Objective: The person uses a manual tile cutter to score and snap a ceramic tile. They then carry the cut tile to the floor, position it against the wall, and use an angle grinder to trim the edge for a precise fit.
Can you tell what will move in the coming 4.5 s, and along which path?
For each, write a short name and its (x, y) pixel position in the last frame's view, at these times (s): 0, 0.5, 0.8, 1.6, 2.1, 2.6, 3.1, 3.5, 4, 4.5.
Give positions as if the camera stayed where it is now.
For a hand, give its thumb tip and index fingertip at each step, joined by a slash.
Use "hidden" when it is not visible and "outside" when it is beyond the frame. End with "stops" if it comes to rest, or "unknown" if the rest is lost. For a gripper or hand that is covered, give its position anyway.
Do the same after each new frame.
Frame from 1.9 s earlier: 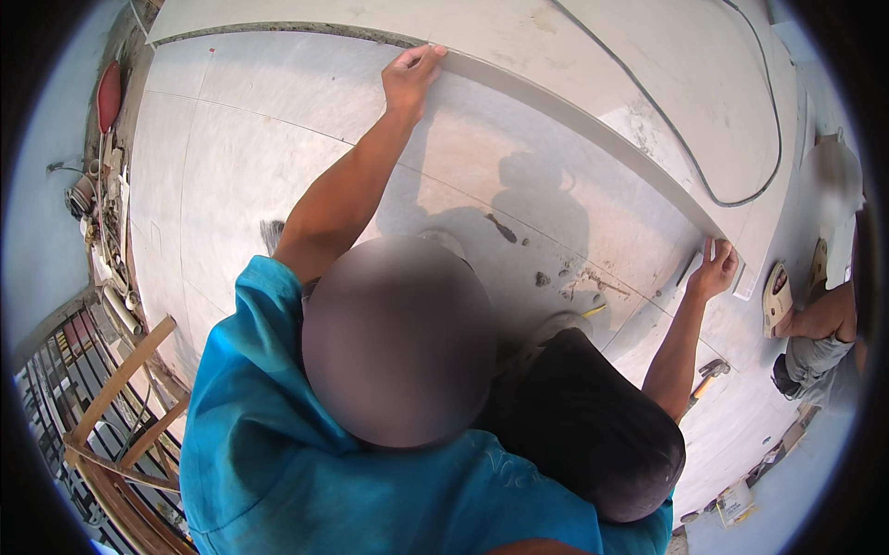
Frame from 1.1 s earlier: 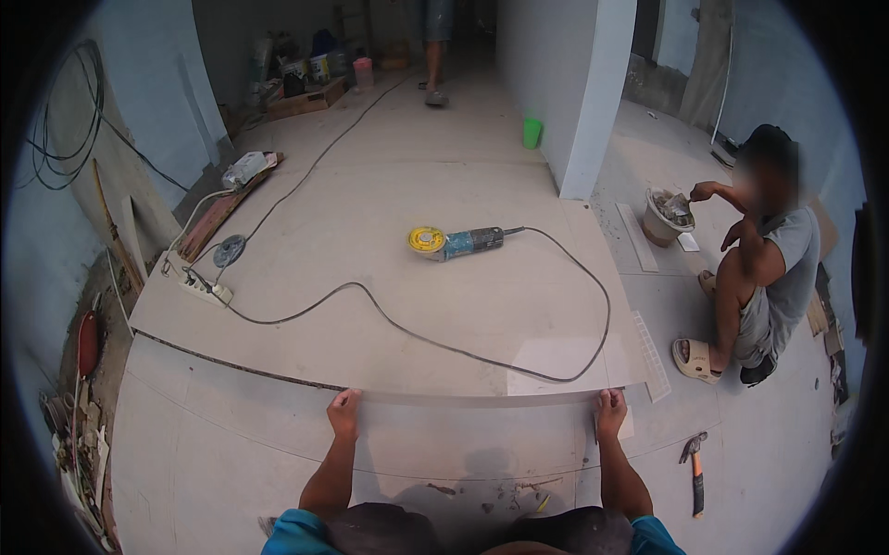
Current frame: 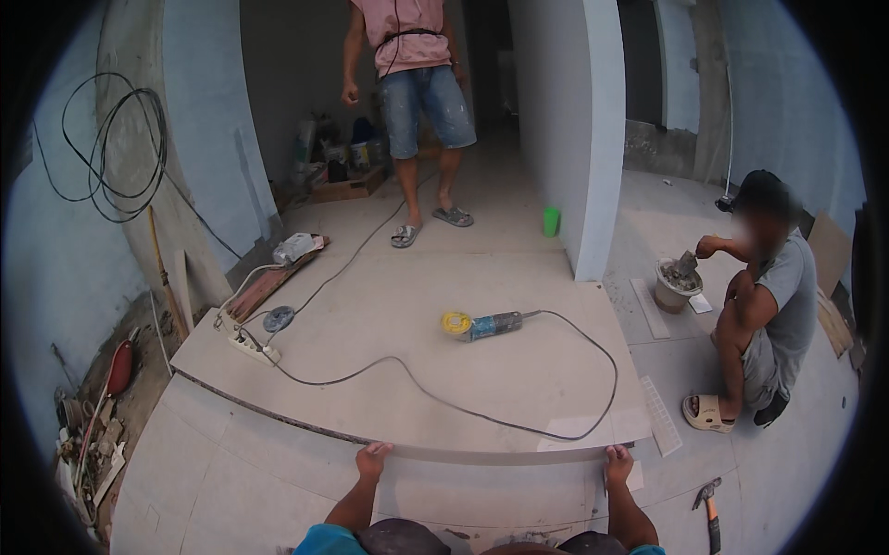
long beige ceramic tile strip: (500, 458) (498, 458) (495, 464) (495, 458) (499, 459) (499, 459) (486, 474) (482, 483) (482, 472) (491, 454)
left hand: (392, 445)/(387, 445) (390, 446)/(385, 447) (389, 448)/(384, 449) (383, 445)/(380, 443) (379, 444)/(375, 442) (386, 443)/(383, 442) (372, 460)/(370, 458) (372, 467)/(371, 462) (379, 461)/(375, 456) (381, 447)/(379, 446)
right hand: (610, 448)/(611, 448) (607, 451)/(609, 450) (610, 453)/(612, 453) (617, 448)/(622, 445) (617, 449)/(622, 446) (622, 448)/(632, 443) (619, 471)/(628, 466) (612, 477)/(617, 471) (614, 470)/(618, 464) (613, 452)/(618, 448)

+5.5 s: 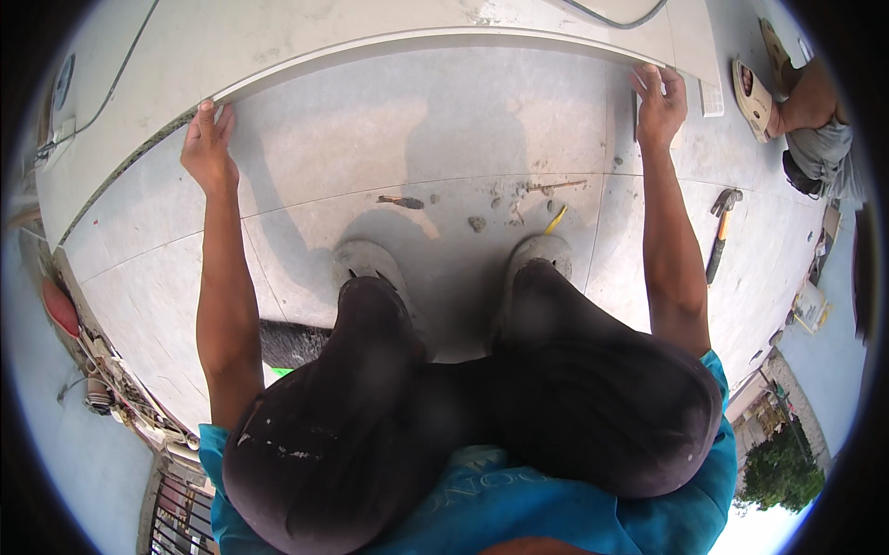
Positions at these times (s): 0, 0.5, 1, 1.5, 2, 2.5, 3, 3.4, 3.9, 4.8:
long beige ceramic tile strip: (431, 37) (422, 38) (411, 40) (417, 41) (415, 41) (406, 43) (398, 49) (396, 50) (387, 148) (405, 164)
left hand: (205, 104)/(212, 104) (214, 96)/(222, 97) (230, 95)/(223, 96) (233, 91)/(231, 92) (227, 89)/(233, 88) (237, 82)/(236, 87) (230, 83)/(234, 88) (234, 87)/(234, 85) (229, 174)/(229, 173) (247, 191)/(240, 195)
right hand: (648, 67)/(649, 66) (656, 71)/(656, 70) (658, 70)/(662, 69) (662, 72)/(664, 68) (661, 69)/(664, 67) (663, 69)/(669, 66) (664, 68)/(671, 66) (663, 69)/(672, 67) (637, 115)/(638, 115) (614, 138)/(623, 136)

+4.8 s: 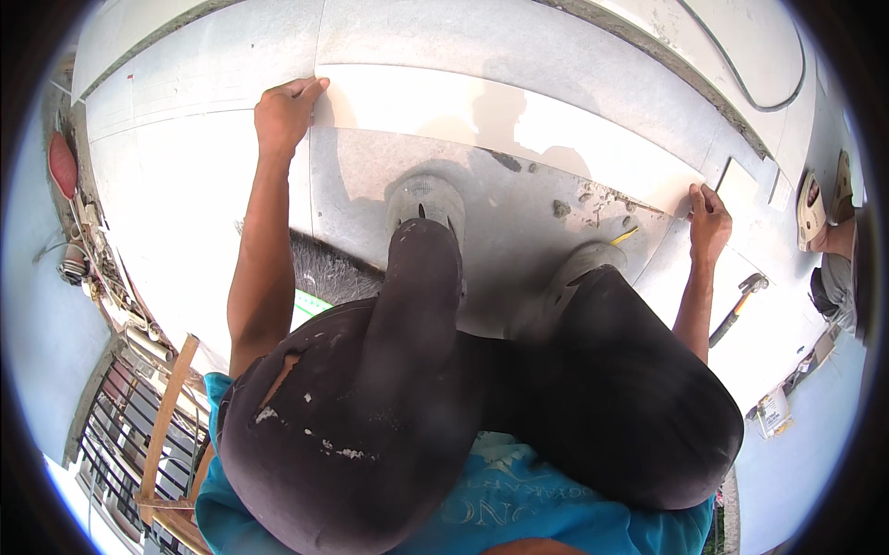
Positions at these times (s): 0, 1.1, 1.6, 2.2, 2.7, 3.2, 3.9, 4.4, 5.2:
left hand: (326, 83)/(312, 87) (311, 21)/(266, 13) outside outside outside outside outside outside outside
right hand: (694, 185)/(700, 187) (678, 193)/(697, 181) (646, 176)/(657, 155) (628, 185)/(633, 166) (625, 191)/(629, 173) (628, 194)/(630, 179) (624, 191)/(621, 178) (616, 27)/(603, 23) (741, 123)/(732, 121)

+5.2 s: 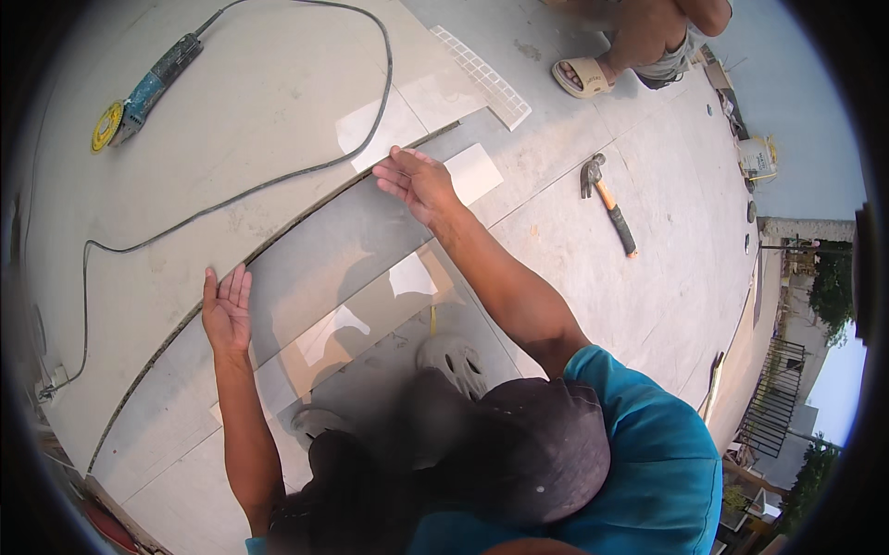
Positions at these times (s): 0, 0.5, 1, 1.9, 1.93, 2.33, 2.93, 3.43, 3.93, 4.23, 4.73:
long beige ceramic tile strip: (354, 322) (354, 322) (354, 322) (354, 322) (354, 322) (354, 322) (358, 309) (368, 296) (360, 306) (351, 308) (347, 322)
left hand: (208, 272)/(219, 265) (170, 319)/(181, 313) (157, 335)/(166, 328) (155, 340)/(166, 330) (154, 341)/(165, 331) (165, 344)/(168, 329) (170, 339)/(173, 325) (161, 339)/(177, 317) (163, 335)/(165, 326) (159, 339)/(165, 327) (227, 415)/(221, 413)
right hand: (394, 151)/(393, 156) (405, 142)/(407, 147) (405, 143)/(405, 144) (421, 209)/(430, 184) (423, 221)/(432, 193) (424, 253)/(425, 213) (459, 270)/(433, 223) (471, 266)/(436, 224) (470, 262)/(435, 222) (469, 262)/(435, 222) (471, 273)/(453, 231)

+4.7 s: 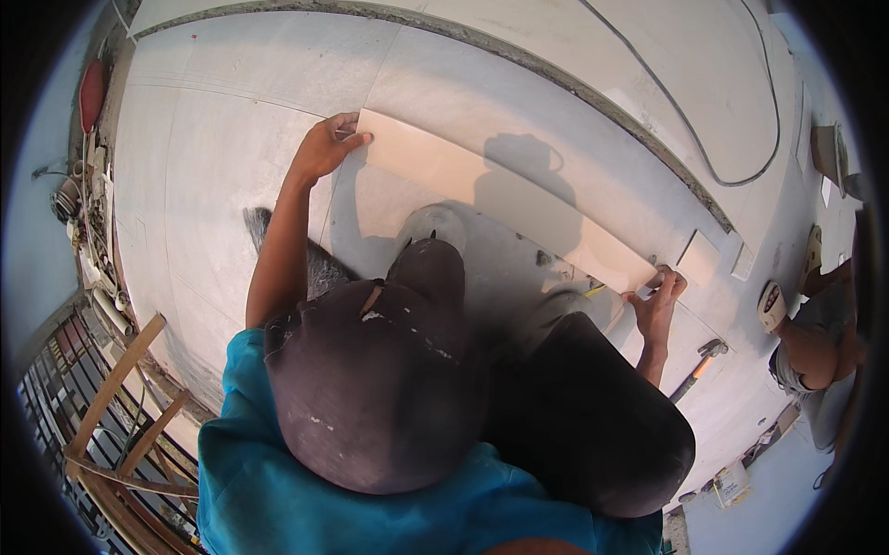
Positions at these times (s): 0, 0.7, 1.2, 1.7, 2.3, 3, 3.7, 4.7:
long beige ceramic tile strip: (517, 201) (591, 131) (602, 124) (591, 111) (600, 112) (586, 103) (592, 105) (602, 112)
left hand: (367, 128)/(356, 120) (377, 57)/(376, 58) (412, 43)/(407, 48) (414, 40)/(408, 42) (432, 35)/(422, 30) (429, 23)/(425, 27) (429, 19)/(424, 25) (419, 22)/(416, 23)
right hand: (628, 297)/(660, 268) (693, 230)/(713, 241) (697, 212)/(710, 223) (705, 212)/(715, 218) (710, 214)/(719, 222) (714, 215)/(723, 222) (718, 214)/(725, 223) (726, 221)/(725, 222)

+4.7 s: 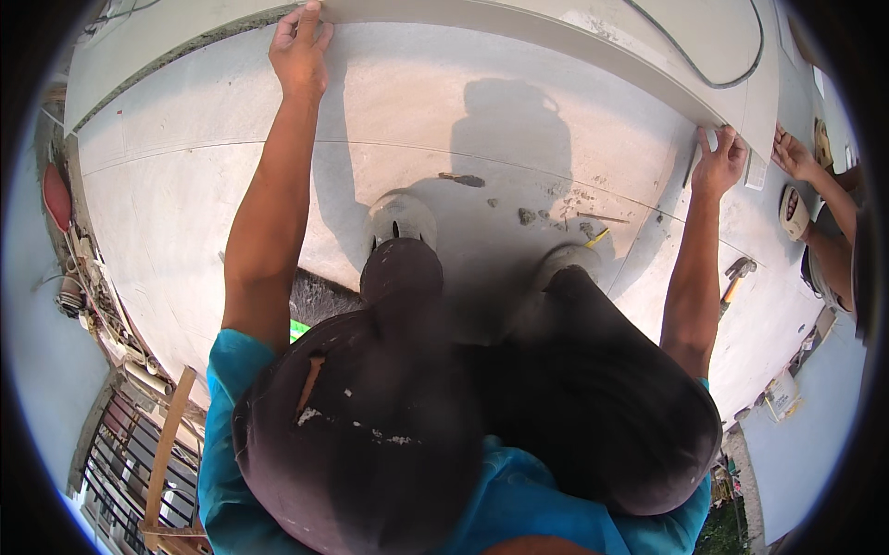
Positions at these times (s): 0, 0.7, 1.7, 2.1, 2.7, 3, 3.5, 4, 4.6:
long beige ceramic tile strip: (549, 35) (545, 32) (536, 24) (547, 48) (495, 147) (496, 153) (504, 155) (539, 163) (539, 163)
left hand: (311, 8)/(312, 10) (292, 9)/(293, 11) (277, 13)/(278, 11) (288, 23)/(287, 25) (297, 90)/(289, 96) (303, 86)/(294, 96) (283, 10)/(301, 11) (286, 17)/(290, 19) (285, 20)/(271, 21)
right hand: (727, 130)/(726, 130) (722, 122)/(720, 123) (719, 114)/(716, 116) (722, 137)/(719, 134) (667, 195)/(663, 205) (654, 199)/(657, 205) (651, 200)/(653, 206) (643, 204)/(653, 205) (723, 66)/(733, 54)

